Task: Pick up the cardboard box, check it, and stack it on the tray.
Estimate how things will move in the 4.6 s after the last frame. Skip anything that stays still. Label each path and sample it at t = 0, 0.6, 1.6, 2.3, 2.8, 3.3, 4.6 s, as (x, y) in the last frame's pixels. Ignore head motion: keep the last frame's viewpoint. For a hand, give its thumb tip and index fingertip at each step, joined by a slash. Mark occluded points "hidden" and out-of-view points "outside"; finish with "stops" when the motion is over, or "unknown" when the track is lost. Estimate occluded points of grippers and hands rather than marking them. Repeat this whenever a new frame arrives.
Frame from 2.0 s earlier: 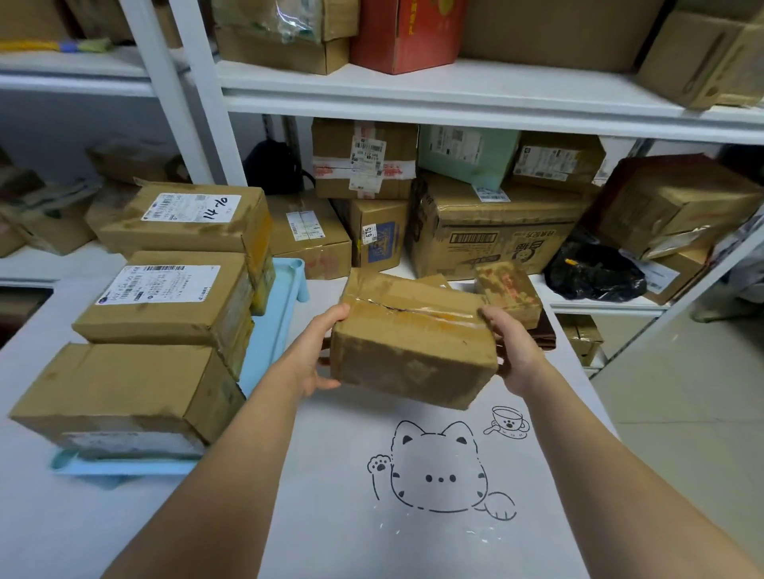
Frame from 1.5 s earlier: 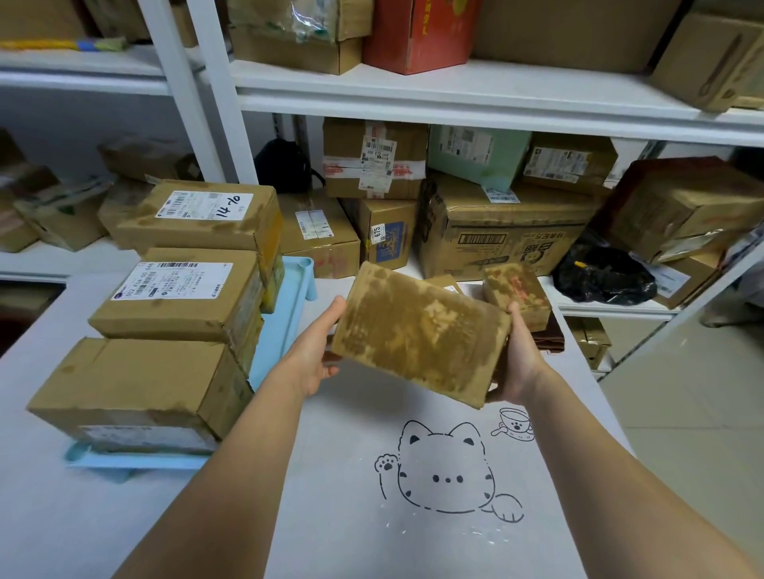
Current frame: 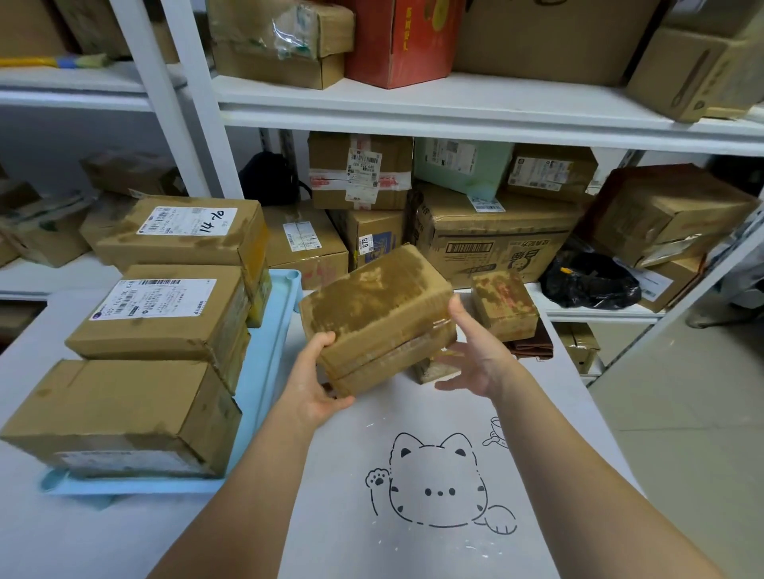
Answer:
large stained cardboard box: (380, 319) (401, 338) (414, 350) (393, 364) (410, 338) (394, 330) (374, 320)
left hand: (340, 336)/(340, 343) (371, 348)/(329, 313) (337, 360)/(347, 334) (378, 311)/(373, 288) (362, 308)/(374, 313) (382, 337)/(372, 297) (324, 345)/(325, 312)
right hand: (448, 297)/(439, 315) (458, 340)/(458, 334) (477, 324)/(453, 337) (452, 300)/(451, 288) (454, 324)/(459, 295) (443, 304)/(441, 304) (433, 350)/(431, 311)

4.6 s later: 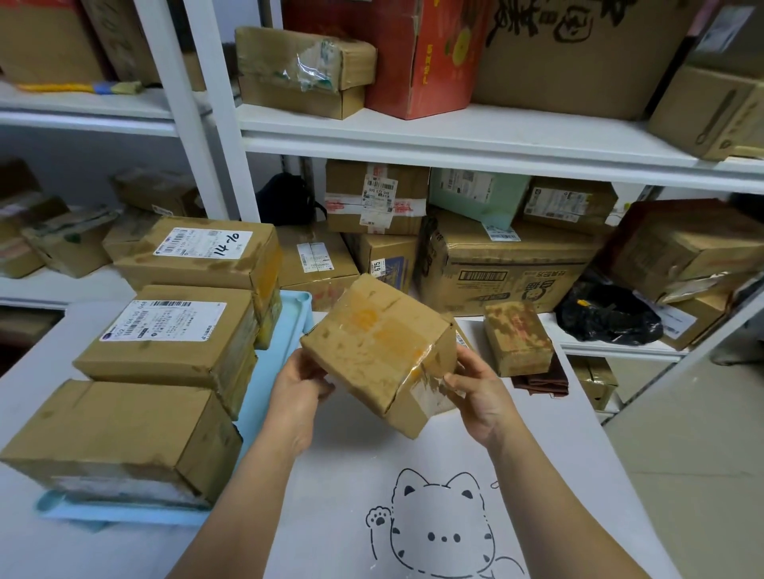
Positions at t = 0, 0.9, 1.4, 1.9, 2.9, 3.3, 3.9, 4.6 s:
large stained cardboard box: (382, 352) (385, 345) (402, 330) (344, 298) (201, 209) (190, 207) stops
left hand: (330, 376)/(333, 342) (380, 383)/(359, 317) (329, 289)/(309, 271) (273, 232)/(291, 257) (95, 173)/(117, 218) (149, 201)/(147, 199) (364, 341)/(353, 338) (381, 382)/(370, 382)
right hand: (441, 386)/(441, 345) (438, 318)/(408, 351) (448, 334)/(415, 336) (369, 290)/(357, 308) (245, 174)/(236, 200) (310, 238)/(309, 246) (423, 362)/(456, 348) (436, 379)/(470, 358)

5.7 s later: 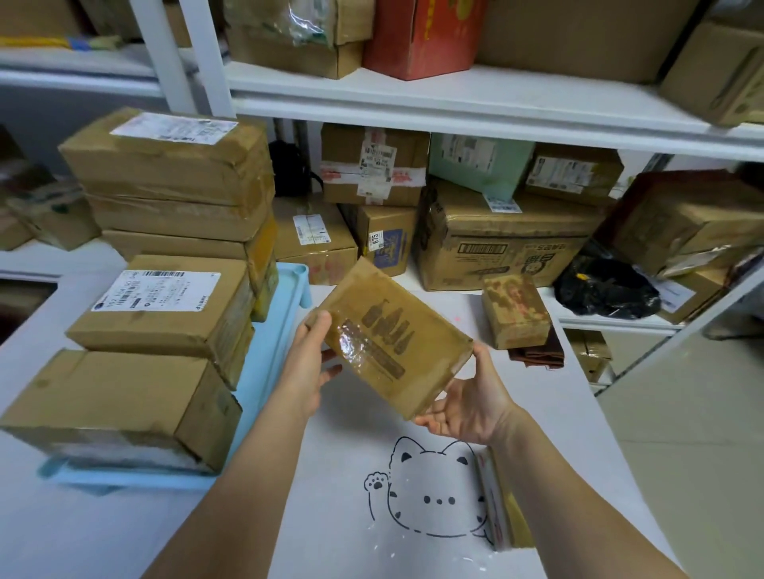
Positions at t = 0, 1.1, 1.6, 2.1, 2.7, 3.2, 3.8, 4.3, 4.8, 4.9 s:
printed cardboard box with red-cornered label: (392, 339) (402, 344) (413, 353) (392, 352) (389, 374) (433, 367) (429, 365) (426, 375) (421, 357) (417, 355)
left hand: (326, 311)/(331, 310) (323, 292)/(326, 295) (391, 372)/(355, 281) (411, 383)/(347, 279) (358, 282)/(377, 281) (331, 316)/(352, 325) (391, 344)/(383, 305) (376, 370)/(379, 328) (377, 344)/(366, 326) (404, 387)/(362, 323)
right hand: (462, 340)/(412, 380) (456, 339)/(416, 358) (450, 355)/(415, 371) (435, 322)/(429, 326) (408, 346)/(419, 355) (491, 351)/(453, 379) (468, 383)/(451, 402) (481, 369)/(468, 375) (479, 355)/(475, 331) (474, 350)/(471, 328)

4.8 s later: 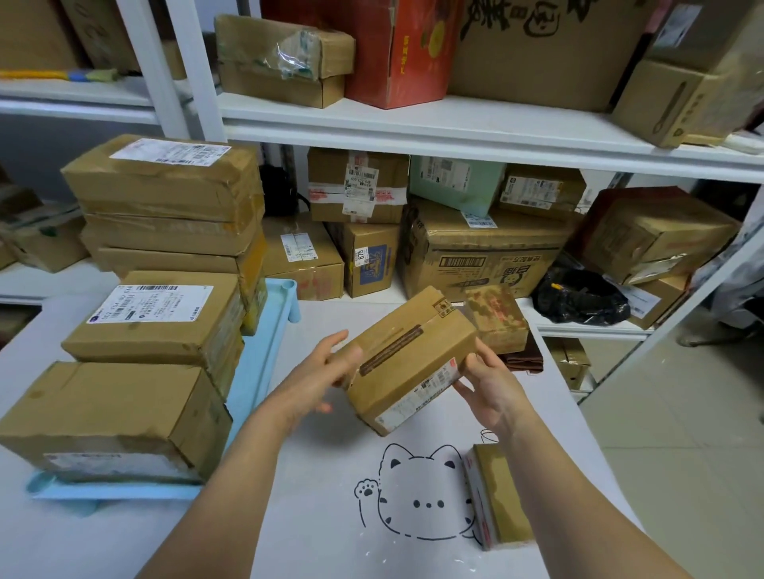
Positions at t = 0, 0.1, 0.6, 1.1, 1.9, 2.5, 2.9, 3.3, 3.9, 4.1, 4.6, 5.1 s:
printed cardboard box with red-cornered label: (406, 359) (402, 358) (381, 339) (376, 331) (359, 323) (168, 271) (150, 264) (161, 267) stops
small box with red and white tape: (499, 497) (499, 497) (499, 497) (499, 497) (499, 497) (499, 497) (499, 497) (499, 497) (499, 497) (499, 497) (507, 459) (476, 371)
left hand: (363, 346)/(352, 331) (389, 385)/(349, 329) (373, 391)/(350, 341) (380, 397)/(383, 351) (289, 320)/(286, 310) (65, 262)/(51, 262) (61, 245)/(30, 243) (81, 223)/(65, 209) (361, 330)/(369, 324) (387, 363)/(390, 356) (403, 392)/(406, 392) (387, 359)/(394, 371)
right hand: (460, 357)/(456, 335) (455, 352)/(452, 332) (431, 354)/(443, 325) (419, 403)/(406, 354) (401, 294)/(414, 301) (235, 236)/(235, 267) (216, 233)/(223, 267) (266, 250)/(261, 277) (440, 399)/(456, 390) (479, 449)/(511, 436) (474, 449)/(517, 433) (474, 377)/(443, 373)

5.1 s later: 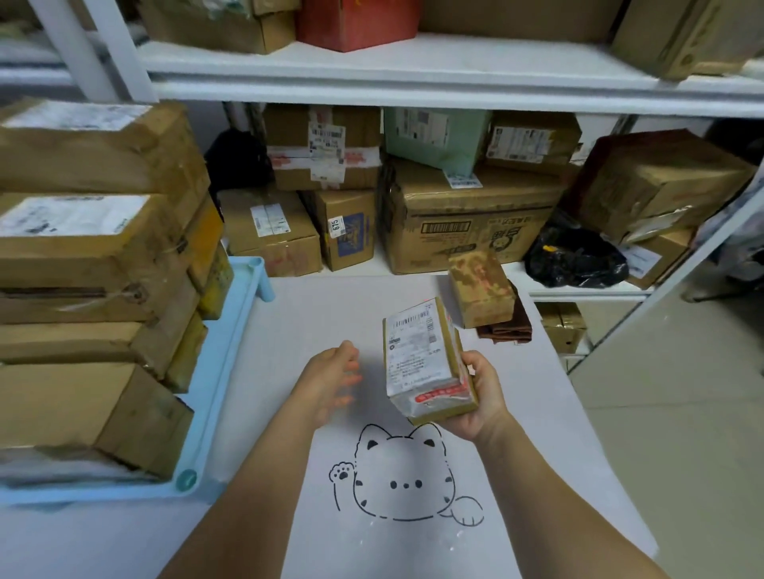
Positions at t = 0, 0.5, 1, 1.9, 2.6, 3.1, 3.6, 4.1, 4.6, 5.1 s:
small box with red and white tape: (427, 361) (397, 340) (364, 324) (348, 324) (356, 336) (384, 334) (358, 337) (264, 351) (97, 369) (45, 368)
left hand: (351, 341)/(361, 353) (351, 300)/(351, 306) (329, 310)/(321, 304) (308, 288)/(322, 302) (327, 307)/(332, 341) (360, 389)/(323, 310) (300, 344)/(304, 301) (206, 327)/(185, 296) outside outside
right hand: (443, 358)/(415, 352) (416, 335)/(380, 336) (390, 321)/(377, 338) (405, 343)/(381, 307) (429, 317)/(417, 320) (446, 310)/(414, 324) (405, 335)/(383, 316) (308, 348)/(314, 316) (167, 336)/(160, 369) (71, 333)/(106, 362)

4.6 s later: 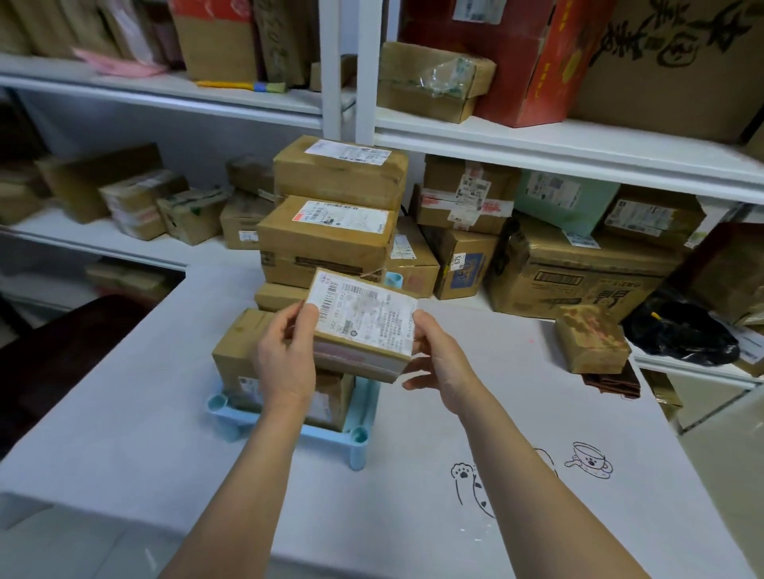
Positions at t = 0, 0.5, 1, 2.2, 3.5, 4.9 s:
small box with red and white tape: (361, 324) (310, 318) stops
small blotchy cardboard box: (592, 339) (592, 339) (592, 339) (592, 339) (553, 319) (495, 337)
left hand: (306, 303)/(313, 301) (248, 290)/(268, 306) (275, 277)/(255, 269) (521, 334)/(522, 330) (511, 342)/(512, 338) (463, 282)/(459, 303)
right hand: (415, 309)/(393, 335) (350, 295)/(353, 322) (369, 285)/(364, 314) (570, 347)/(594, 348) (577, 326)/(588, 337) (565, 335)/(537, 365)

